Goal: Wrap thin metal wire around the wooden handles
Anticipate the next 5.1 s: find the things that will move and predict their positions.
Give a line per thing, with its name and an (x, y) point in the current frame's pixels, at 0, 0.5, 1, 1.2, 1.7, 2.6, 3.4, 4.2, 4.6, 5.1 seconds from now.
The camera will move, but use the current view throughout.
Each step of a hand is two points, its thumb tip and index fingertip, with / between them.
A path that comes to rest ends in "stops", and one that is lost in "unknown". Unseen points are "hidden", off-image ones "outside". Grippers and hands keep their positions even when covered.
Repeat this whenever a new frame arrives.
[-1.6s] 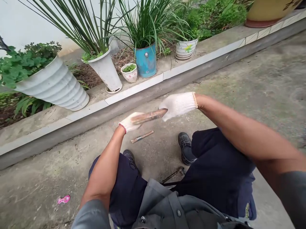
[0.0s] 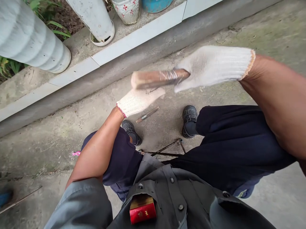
long wooden stick wrapped with wire: hidden (190, 84) (173, 88) (175, 64) (199, 65) (196, 69) (182, 69) (180, 58) (179, 97) (184, 50)
thin metal wire: hidden hidden hidden (159, 79) hidden hidden hidden (159, 82) (160, 99) (162, 78)

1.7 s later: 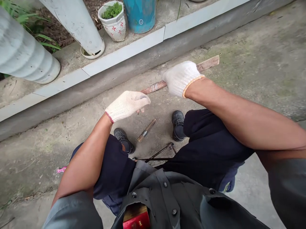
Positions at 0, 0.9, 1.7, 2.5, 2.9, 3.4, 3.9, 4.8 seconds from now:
long wooden stick wrapped with wire: (178, 78) (176, 81) (166, 80) (163, 72) (165, 104) (165, 66) (163, 107) (163, 97)
thin metal wire: hidden hidden hidden (146, 92) (149, 106) (149, 89) hidden hidden
left hand: (148, 102)/(148, 107) (147, 100)/(145, 107) (154, 108)/(153, 116) (150, 103)/(151, 110) (144, 98)/(144, 104) (150, 101)/(149, 110) (142, 95)/(143, 100) (147, 99)/(146, 105)
right hand: (172, 86)/(171, 87) (172, 90)/(170, 90) (161, 88)/(163, 87) (159, 80)/(164, 78) (169, 108)/(168, 108) (161, 76)/(166, 74) (166, 113)/(168, 109) (164, 106)/(167, 101)

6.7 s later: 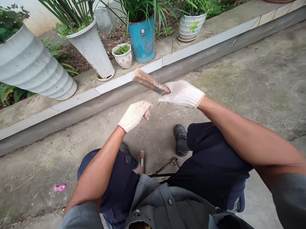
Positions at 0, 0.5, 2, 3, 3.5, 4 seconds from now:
long wooden stick wrapped with wire: (165, 90) (172, 113) (174, 108) (164, 119) (165, 93) (164, 116)
thin metal wire: (156, 99) hidden hidden hidden (154, 104) (154, 115)
left hand: (151, 105)/(154, 110) (152, 112)/(153, 116) (150, 108)/(150, 112) (152, 113)/(150, 119) (156, 115)/(154, 122) (149, 109)/(150, 114)
right hand: (160, 99)/(165, 98) (175, 118)/(172, 118) (175, 115)/(172, 113) (171, 124)/(169, 122) (163, 98)/(166, 95) (172, 120)/(169, 118)

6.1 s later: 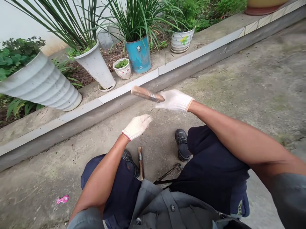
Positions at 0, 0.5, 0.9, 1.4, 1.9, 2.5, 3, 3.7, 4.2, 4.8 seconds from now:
long wooden stick wrapped with wire: (160, 99) (160, 100) (161, 100) (169, 120) (164, 92) (161, 117) (176, 101) (170, 98) (161, 116) (172, 111)
thin metal wire: (152, 111) (153, 121) (152, 111) (154, 121) (154, 106) hidden hidden hidden hidden hidden

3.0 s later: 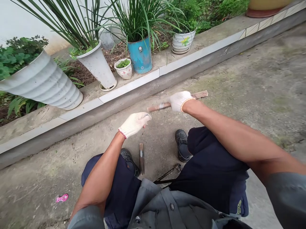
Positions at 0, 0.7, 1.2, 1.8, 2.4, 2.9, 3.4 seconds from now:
long wooden stick wrapped with wire: (177, 102) (170, 98) (162, 116) (173, 111) (170, 91) (163, 132) (173, 102)
right hand: (174, 110)/(172, 107) (167, 104)/(168, 102) (164, 124)/(167, 120) (174, 118)/(172, 116) (167, 97)/(170, 96) (170, 135)/(170, 132) (171, 109)/(170, 107)

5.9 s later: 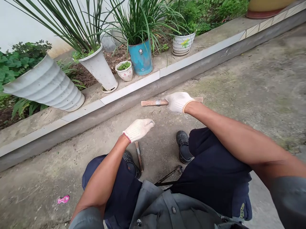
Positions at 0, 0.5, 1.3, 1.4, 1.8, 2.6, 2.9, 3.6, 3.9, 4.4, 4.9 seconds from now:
long wooden stick wrapped with wire: (170, 102) (162, 124) (167, 107) (168, 105) (170, 97) (164, 102) (165, 100) (169, 96) (171, 123) (163, 98) (165, 134)
thin metal wire: hidden hidden hidden hidden hidden (152, 113) hidden hidden hidden (154, 111) (154, 127)
left hand: (153, 123)/(154, 128) (152, 122)/(151, 127) (150, 121)/(150, 125) (151, 122)/(151, 127) (153, 123)/(153, 127) (151, 122)/(150, 127) (150, 123)/(151, 126) (152, 124)/(153, 128) (149, 121)/(150, 124) (153, 123)/(152, 129) (145, 119)/(146, 124)
right hand: (166, 110)/(168, 107) (167, 130)/(168, 125) unknown

